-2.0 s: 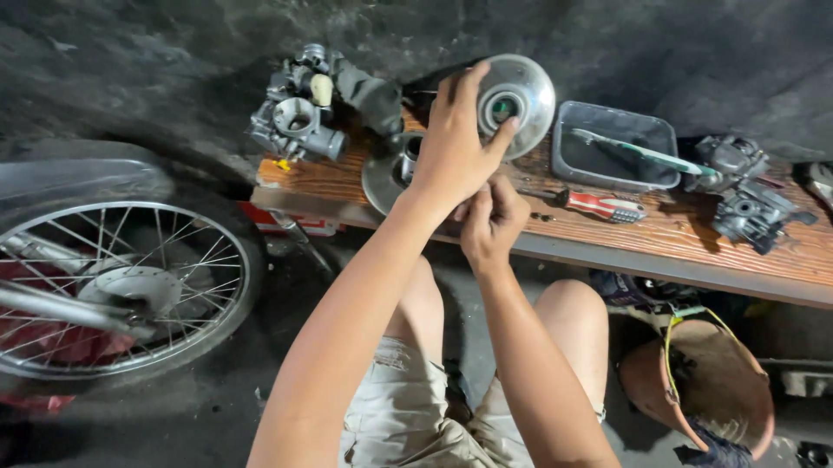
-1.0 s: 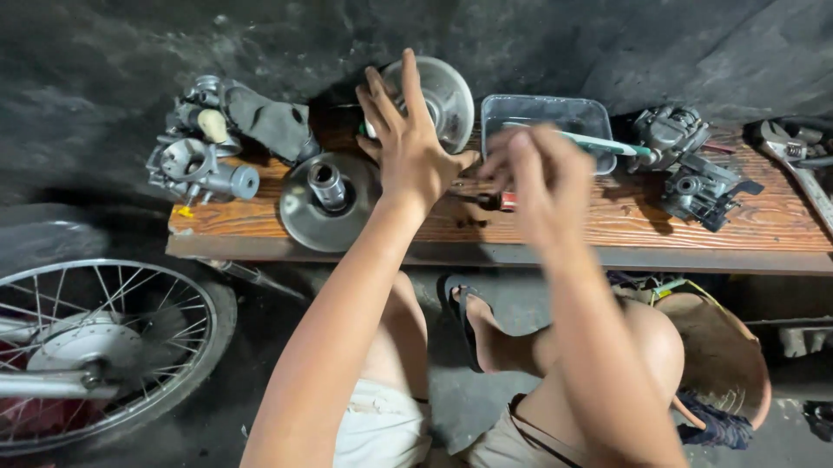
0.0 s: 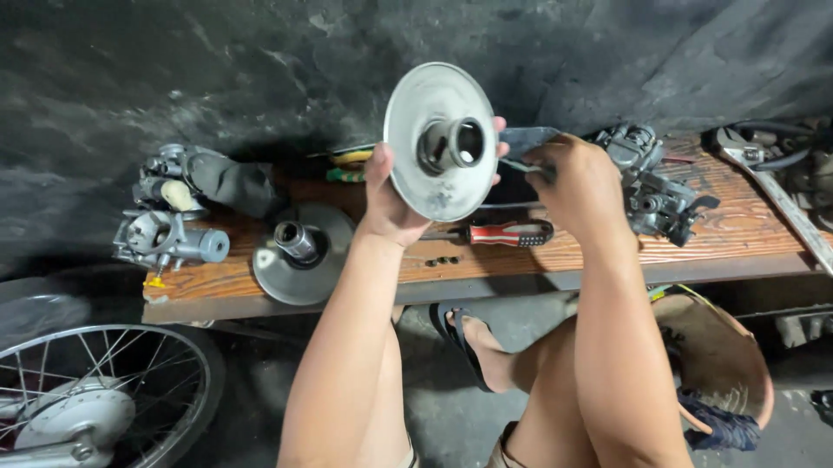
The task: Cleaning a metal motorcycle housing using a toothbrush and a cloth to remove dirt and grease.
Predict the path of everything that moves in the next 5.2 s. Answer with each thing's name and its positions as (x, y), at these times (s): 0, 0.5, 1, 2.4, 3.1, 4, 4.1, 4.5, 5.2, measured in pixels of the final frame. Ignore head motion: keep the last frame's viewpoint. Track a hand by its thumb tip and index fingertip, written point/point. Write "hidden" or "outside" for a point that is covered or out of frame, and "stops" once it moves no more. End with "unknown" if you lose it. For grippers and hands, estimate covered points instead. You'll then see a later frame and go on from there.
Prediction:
round metal pulley half with slotted hub: (441, 142) (460, 149) (469, 137) (477, 129) (480, 129) (458, 124) (455, 124) (457, 128) (478, 133)
green and white toothbrush: (523, 166) (555, 136) (552, 113) (531, 119) (532, 106) (546, 157) (526, 166) (585, 116) (532, 72)
left hand: (383, 151)/(458, 97) (391, 151)/(444, 123) (400, 135)/(454, 104) (417, 118)/(456, 102) (420, 120)/(463, 100) (407, 133)/(440, 102) (405, 122)/(437, 99) (397, 126)/(441, 97) (411, 106)/(464, 92)
right hand: (539, 178)/(530, 158) (555, 153)/(551, 133) (549, 132)/(559, 118) (535, 125)/(541, 121) (545, 123)/(543, 96) (565, 170)/(560, 151) (544, 175)/(542, 166) (585, 141)/(590, 118) (546, 87)/(550, 72)

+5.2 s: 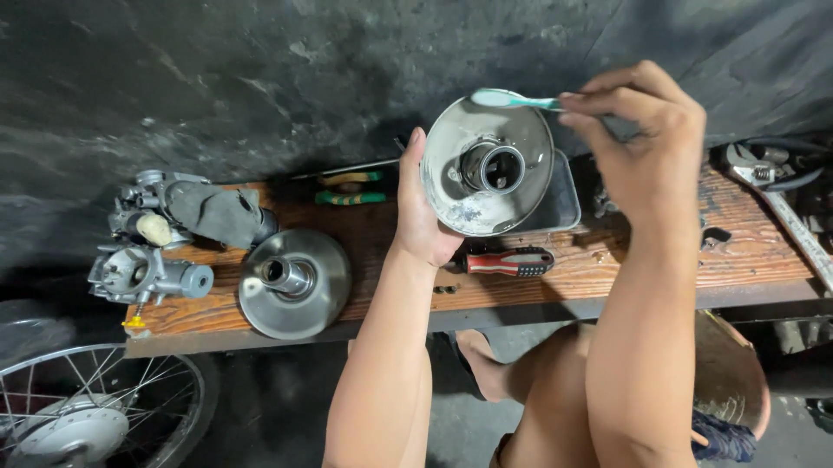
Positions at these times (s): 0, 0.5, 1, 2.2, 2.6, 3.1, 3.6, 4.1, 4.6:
round metal pulley half with slotted hub: (488, 164) (499, 162) (517, 154) (484, 149) (457, 140) (464, 144) (471, 151) (474, 146) (482, 156)
green and white toothbrush: (549, 104) (564, 94) (565, 110) (562, 131) (607, 131) (569, 175) (554, 119) (539, 131) (541, 111)
left hand: (416, 136)/(473, 118) (418, 113)/(501, 116) (446, 93)/(530, 113) (424, 111)/(487, 106) (392, 119)/(455, 101) (399, 127)/(455, 108) (405, 125)/(465, 109) (404, 123)/(465, 108) (405, 118)/(492, 114)
right hand: (564, 119)/(570, 105) (579, 110)/(580, 88) (578, 131)/(577, 107) (568, 150)/(572, 130) (617, 156)/(619, 129) (580, 193)/(575, 168) (564, 143)/(568, 116) (556, 149)/(555, 123) (554, 127)/(552, 106)

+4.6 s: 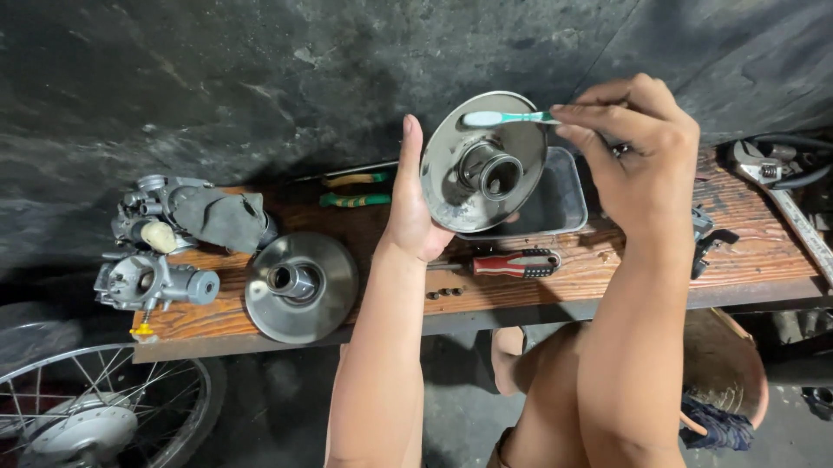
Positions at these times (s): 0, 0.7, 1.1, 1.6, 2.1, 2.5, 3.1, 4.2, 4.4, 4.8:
round metal pulley half with slotted hub: (483, 162) (495, 172) (482, 157) (467, 143) (491, 139) (489, 130) (479, 137) (480, 148) (483, 152) (476, 149)
green and white toothbrush: (543, 118) (520, 136) (553, 123) (588, 166) (599, 172) (560, 180) (549, 180) (569, 118) (567, 136) (590, 155)
left hand: (406, 124)/(493, 120) (419, 123)/(502, 130) (418, 133)/(475, 118) (415, 138)/(463, 110) (443, 132)/(489, 111) (438, 114)/(485, 97) (429, 117)/(472, 103) (413, 122)/(474, 101) (418, 124)/(482, 106) (417, 126)/(485, 111)
right hand: (556, 134)/(554, 114) (535, 145)/(530, 131) (568, 136)/(568, 114) (604, 184)/(600, 158) (611, 192)/(610, 166) (581, 198)/(575, 182) (568, 209)/(566, 172) (584, 143)/(587, 117) (584, 153)/(584, 126) (607, 168)/(605, 142)

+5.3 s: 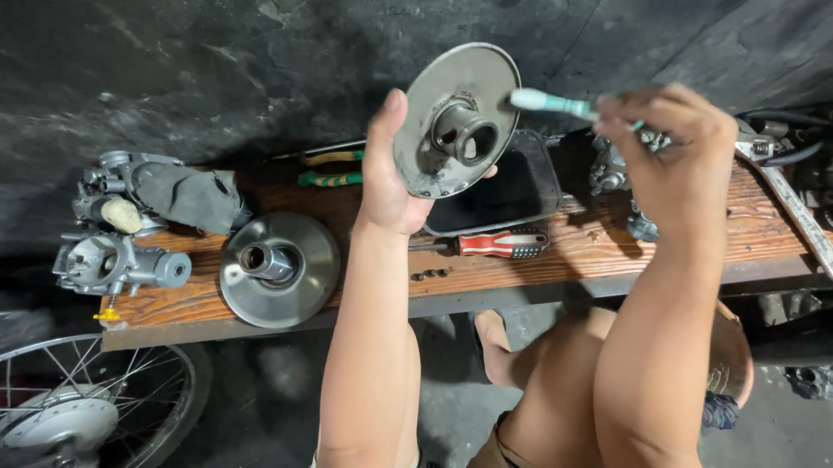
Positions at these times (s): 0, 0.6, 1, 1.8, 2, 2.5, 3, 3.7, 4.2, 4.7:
round metal pulley half with slotted hub: (457, 121) (453, 115) (454, 109) (446, 104) (453, 106) (432, 105) (436, 108) (446, 109) (451, 110) (443, 111)
green and white toothbrush: (582, 109) (558, 126) (541, 153) (547, 138) (520, 164) (549, 187) (519, 190) (460, 191) (482, 197) (557, 193)
left hand: (389, 101)/(461, 81) (380, 99)/(443, 69) (378, 98)/(442, 65) (370, 101)/(424, 61) (377, 104)/(431, 65) (355, 108)/(408, 63) (348, 111)/(420, 68) (360, 110)/(434, 74) (373, 112)/(440, 75) (381, 115)/(431, 77)
right hand: (597, 131)/(600, 102) (573, 141)/(576, 121) (557, 163)/(554, 141) (560, 161)/(558, 138) (543, 176)/(538, 152) (568, 201)/(562, 178) (546, 216)/(527, 184) (485, 227)/(478, 195) (508, 224)/(493, 197) (577, 212)/(563, 185)

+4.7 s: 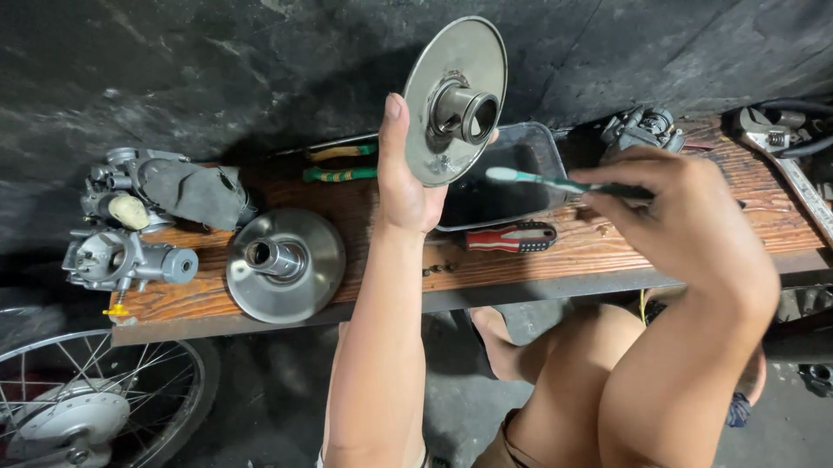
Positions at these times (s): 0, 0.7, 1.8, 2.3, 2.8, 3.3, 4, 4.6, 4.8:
round metal pulley half with slotted hub: (454, 101) (453, 103) (457, 109) (442, 105) (438, 105) (431, 101) (439, 101) (431, 99) (439, 101)
green and white toothbrush: (569, 186) (487, 175) (459, 225) (465, 206) (479, 211) (522, 162) (537, 182) (505, 193) (506, 202)
left hand: (392, 106)/(442, 67) (379, 104)/(445, 63) (382, 112)/(439, 78) (369, 108)/(427, 64) (368, 114)/(425, 65) (360, 112)/(417, 63) (377, 116)/(415, 63) (369, 116)/(410, 59) (389, 120)/(419, 55)
right hand: (590, 206)/(575, 179) (511, 214)/(503, 175) (460, 253)/(476, 233) (473, 248)/(485, 229) (480, 236)/(493, 221) (537, 202)/(537, 180) (564, 203)/(557, 178) (518, 226)/(525, 205) (515, 237)/(520, 216)

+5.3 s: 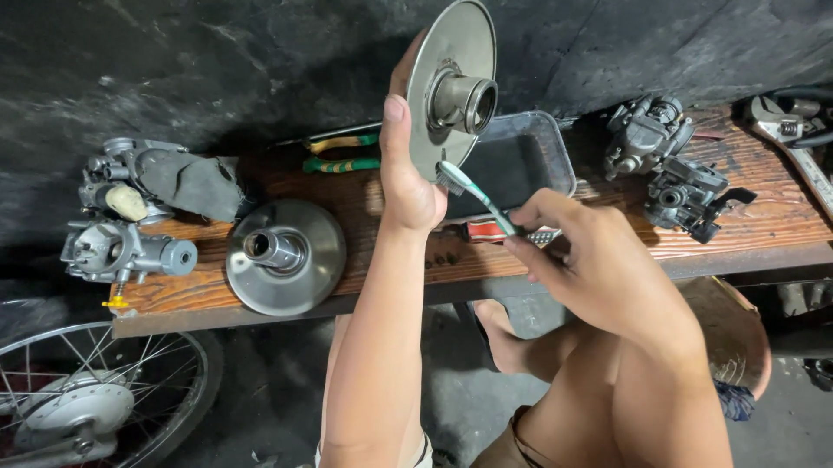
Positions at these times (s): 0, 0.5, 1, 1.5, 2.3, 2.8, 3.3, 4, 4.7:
round metal pulley half with slotted hub: (452, 91) (452, 96) (453, 94) (449, 92) (450, 95) (474, 109) (483, 111) (458, 103) (463, 111)
green and white toothbrush: (497, 213) (557, 167) (557, 141) (547, 153) (514, 176) (551, 109) (568, 82) (534, 181) (569, 92)
left hand: (396, 108)/(432, 43) (407, 110)/(440, 42) (397, 104)/(432, 44) (390, 104)/(425, 46) (381, 102)/(433, 55) (397, 101)/(465, 70) (410, 102)/(476, 71) (385, 100)/(445, 59) (390, 100)/(454, 67)
right hand: (524, 247)/(524, 224) (580, 187)/(573, 163) (571, 166)/(568, 138) (564, 180)/(556, 151) (526, 194)/(526, 172) (560, 134)/(557, 105) (585, 100)/(582, 70) (561, 190)/(543, 170) (577, 119)/(581, 97)

